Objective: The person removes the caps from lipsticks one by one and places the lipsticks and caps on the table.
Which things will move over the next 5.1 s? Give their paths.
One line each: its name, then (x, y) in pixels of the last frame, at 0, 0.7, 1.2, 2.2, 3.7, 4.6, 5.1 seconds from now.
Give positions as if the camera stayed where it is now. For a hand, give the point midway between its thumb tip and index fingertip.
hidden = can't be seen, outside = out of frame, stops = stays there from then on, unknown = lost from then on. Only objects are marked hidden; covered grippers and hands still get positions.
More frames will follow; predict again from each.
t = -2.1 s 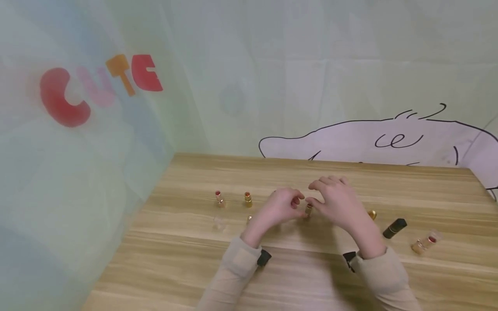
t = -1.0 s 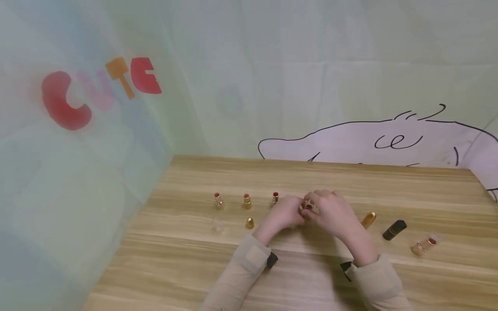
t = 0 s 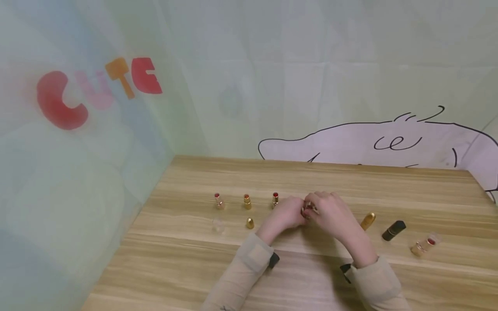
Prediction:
clear lipstick cap: (310, 206) (310, 207) (310, 205) (315, 200) (307, 226) stops
right hand: (295, 208) (296, 208) (297, 204) (301, 198) (295, 223) stops

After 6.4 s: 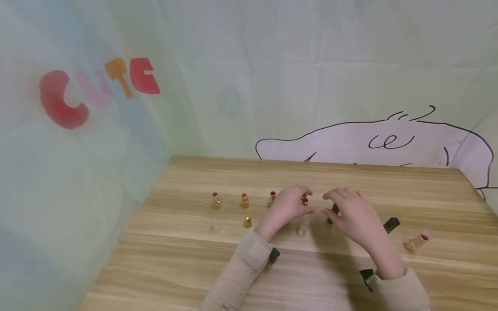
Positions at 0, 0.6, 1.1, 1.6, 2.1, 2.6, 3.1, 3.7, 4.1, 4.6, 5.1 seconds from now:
left hand: (303, 201) (318, 209) (320, 217) stops
right hand: (313, 205) (321, 203) (323, 205) (323, 206) stops

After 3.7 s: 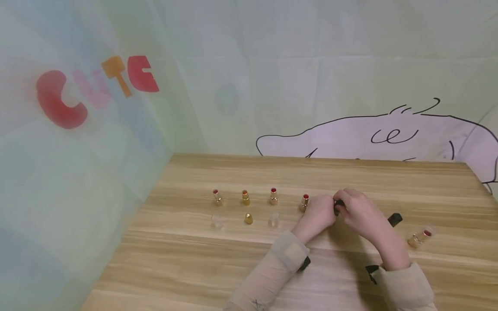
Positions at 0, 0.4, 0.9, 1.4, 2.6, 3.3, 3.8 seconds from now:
black lipstick with pink inner tube: (337, 211) (337, 211) (337, 212) (338, 211) (339, 195) (333, 200) (327, 194)
round black lipstick cap: (340, 203) (340, 204) (341, 204) (342, 205) (361, 190) (367, 189) (385, 189)
left hand: (319, 213) (320, 213) (321, 213) (322, 214) (340, 196) (329, 206) (321, 200)
right hand: (325, 204) (326, 204) (326, 205) (327, 205) (349, 189) (354, 189) (371, 188)

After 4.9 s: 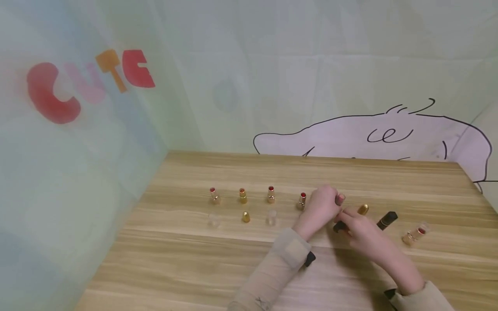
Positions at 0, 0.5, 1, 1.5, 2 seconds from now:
left hand: (325, 206) (322, 207) (322, 206) (324, 206) (335, 200)
right hand: (326, 225) (322, 225) (321, 225) (323, 224) (350, 208)

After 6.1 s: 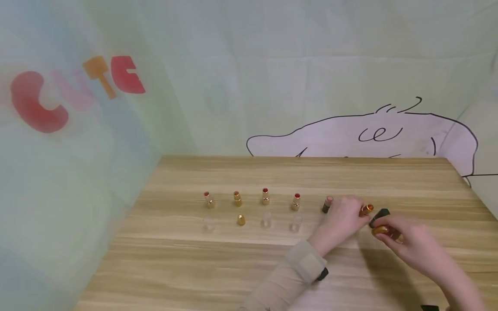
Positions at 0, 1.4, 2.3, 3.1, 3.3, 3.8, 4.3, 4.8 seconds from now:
gold lipstick tube: (366, 209) (358, 207) (358, 208) (368, 232) (367, 235) (364, 233) (365, 216) (363, 209)
gold domed lipstick cap: (381, 231) (360, 232) (360, 231) (358, 235) stops
left hand: (353, 217) (342, 214) (341, 217) (346, 216) (352, 219) (346, 226) (347, 216) (348, 212)
right hand: (362, 232) (345, 230) (345, 233) (364, 223) (376, 222) (371, 230) (375, 225) (375, 219)

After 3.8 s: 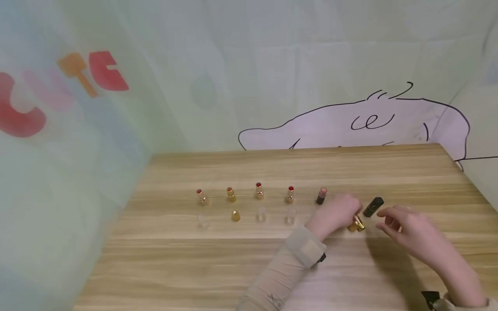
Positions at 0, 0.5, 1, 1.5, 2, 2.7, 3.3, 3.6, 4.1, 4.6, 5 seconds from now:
gold lipstick tube: (359, 223) (359, 206) (357, 200) (352, 200) (352, 200) (352, 197) (352, 197) (352, 197) (352, 197) hidden hidden
black square lipstick with gold band: (373, 206) (373, 206) (373, 206) (373, 206) (373, 206) (375, 206) (377, 205) (382, 206) (388, 203) (385, 205) (381, 208)
left hand: (340, 217) (342, 207) (342, 203) (339, 204) (336, 203) (361, 217) (358, 215) (361, 214) (371, 208) (371, 208) (369, 212)
right hand: (365, 220) (369, 215) (369, 208) (369, 208) (369, 205) (365, 199) (361, 202) (368, 202) (377, 200) (384, 201) (384, 204)

